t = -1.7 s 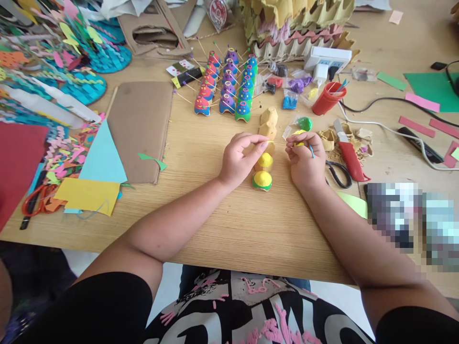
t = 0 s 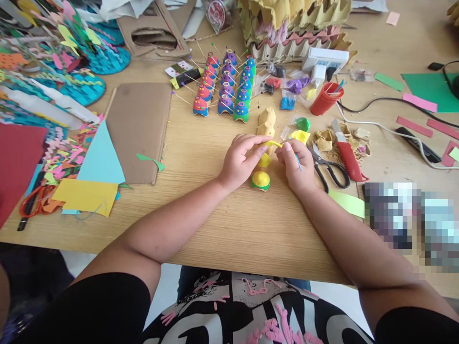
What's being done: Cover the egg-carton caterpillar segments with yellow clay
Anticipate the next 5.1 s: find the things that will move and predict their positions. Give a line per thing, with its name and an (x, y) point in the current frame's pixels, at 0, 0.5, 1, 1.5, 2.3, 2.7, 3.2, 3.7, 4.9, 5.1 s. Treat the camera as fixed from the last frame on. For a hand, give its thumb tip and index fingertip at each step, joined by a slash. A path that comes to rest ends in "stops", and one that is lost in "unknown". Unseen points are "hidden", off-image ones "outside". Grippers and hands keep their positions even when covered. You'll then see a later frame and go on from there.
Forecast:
left hand: (268, 147)/(272, 141) (268, 148)/(272, 138) (266, 146)/(264, 135) (269, 149)/(267, 140) (269, 150)/(266, 139) (270, 148)/(268, 147) (272, 150)/(269, 146) (272, 149)/(267, 149) (268, 144)/(267, 143) (267, 143)/(266, 142)
right hand: (283, 142)/(278, 157) (280, 145)/(279, 162) (286, 142)/(280, 155) (281, 143)/(279, 155) (276, 147)/(275, 156) (275, 148)/(271, 154) (273, 149)/(272, 155) (274, 148)/(274, 155) (283, 139)/(273, 140) (280, 144)/(270, 151)

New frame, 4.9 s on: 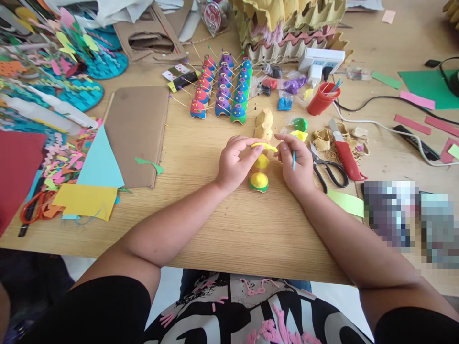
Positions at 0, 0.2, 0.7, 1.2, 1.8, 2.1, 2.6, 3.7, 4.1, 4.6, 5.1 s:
thin blue sculpting tool: (294, 160) (292, 163) (290, 166) (293, 165) (294, 166) (291, 167) (293, 166) (290, 167) stops
left hand: (265, 145)/(264, 144) (264, 145)/(264, 143) (267, 149)/(266, 148) (270, 153)/(269, 152) (270, 152)/(270, 149) (271, 153)/(271, 150) (269, 149)/(267, 152) (267, 147)/(263, 152) (270, 151)/(262, 154) (263, 145)/(260, 148) (270, 153)/(264, 154)
right hand: (280, 140)/(271, 141) (276, 145)/(268, 152) (269, 153)/(270, 159) (275, 150)/(274, 162) (273, 151)/(278, 163) (273, 152)/(273, 164) (272, 149)/(273, 162) (271, 150)/(273, 160) (272, 148)/(270, 157) (262, 155)/(267, 163) (265, 154)/(271, 162)

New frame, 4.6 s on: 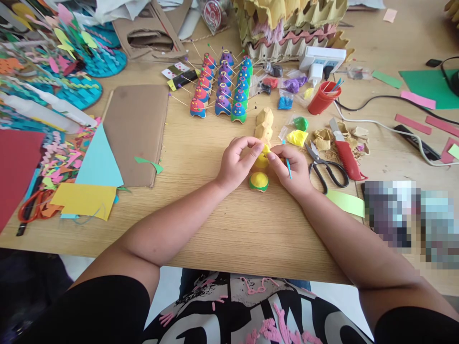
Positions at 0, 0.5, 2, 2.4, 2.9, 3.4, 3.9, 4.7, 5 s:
small piece of yellow clay: (265, 149) (268, 148) (275, 148) (275, 148) (271, 147) stops
left hand: (264, 144)/(261, 147) (270, 152)/(265, 154) (271, 153)/(272, 151) (274, 157)/(270, 153) (267, 149)/(265, 146) (265, 148)/(261, 153) (269, 155)/(262, 160) (268, 156)/(263, 165) (266, 153)/(263, 158)
right hand: (263, 154)/(267, 162) (265, 153)/(271, 162) (272, 149)/(276, 163) (269, 151)/(274, 164) (264, 153)/(263, 155) (261, 157)/(270, 165) (269, 154)/(274, 166) stops

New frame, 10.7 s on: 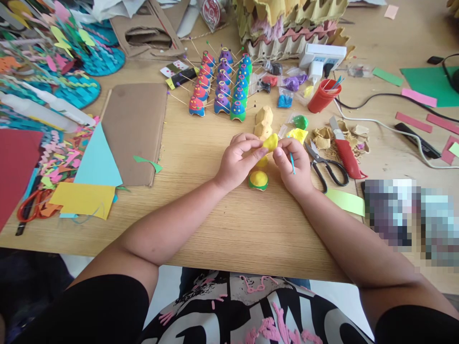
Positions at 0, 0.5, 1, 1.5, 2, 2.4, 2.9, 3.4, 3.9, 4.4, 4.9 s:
small piece of yellow clay: (270, 142) (273, 142) (261, 145) (265, 143) (265, 145) (268, 147) (269, 144) (271, 145) (265, 144) (265, 138) (263, 139)
thin blue sculpting tool: (292, 162) (290, 165) (287, 166) (289, 164) (289, 162) (291, 163) (289, 162) (289, 163) (291, 158) (289, 153) (287, 152)
left hand: (268, 148)/(265, 149) (269, 150)/(270, 145) (260, 138)/(256, 139) (263, 142)/(259, 136) (266, 144)/(262, 140) (266, 146)/(264, 140) (264, 143)/(264, 140) (267, 143)/(264, 140) (262, 139)/(260, 138) (260, 136)/(259, 131) (257, 138)/(257, 133)
right hand: (272, 147)/(275, 154) (267, 150)/(266, 156) (259, 160)/(265, 160) (269, 149)/(265, 158) (269, 150)/(269, 157) (273, 145)/(276, 158) (271, 145)/(267, 153) (267, 144)/(272, 154) (270, 140)/(274, 150) (270, 133)/(275, 146) (267, 133)/(273, 146)

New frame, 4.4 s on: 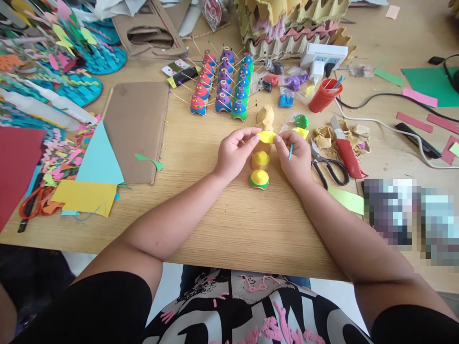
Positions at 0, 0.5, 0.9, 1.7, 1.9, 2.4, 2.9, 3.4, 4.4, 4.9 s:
left hand: (262, 134)/(260, 130) (259, 137)/(258, 132) (257, 138)/(258, 134) (257, 130)/(266, 138) (257, 129)/(266, 137) (257, 129)/(265, 139) (258, 129)/(265, 140) (256, 132)/(264, 132) (257, 142)/(262, 136) (256, 140)/(263, 135)
right hand: (271, 132)/(276, 145) (268, 132)/(274, 145) (267, 133)/(274, 145) (267, 133)/(275, 146) (269, 131)/(274, 143) (261, 138)/(265, 135) (259, 139)/(265, 137) stops

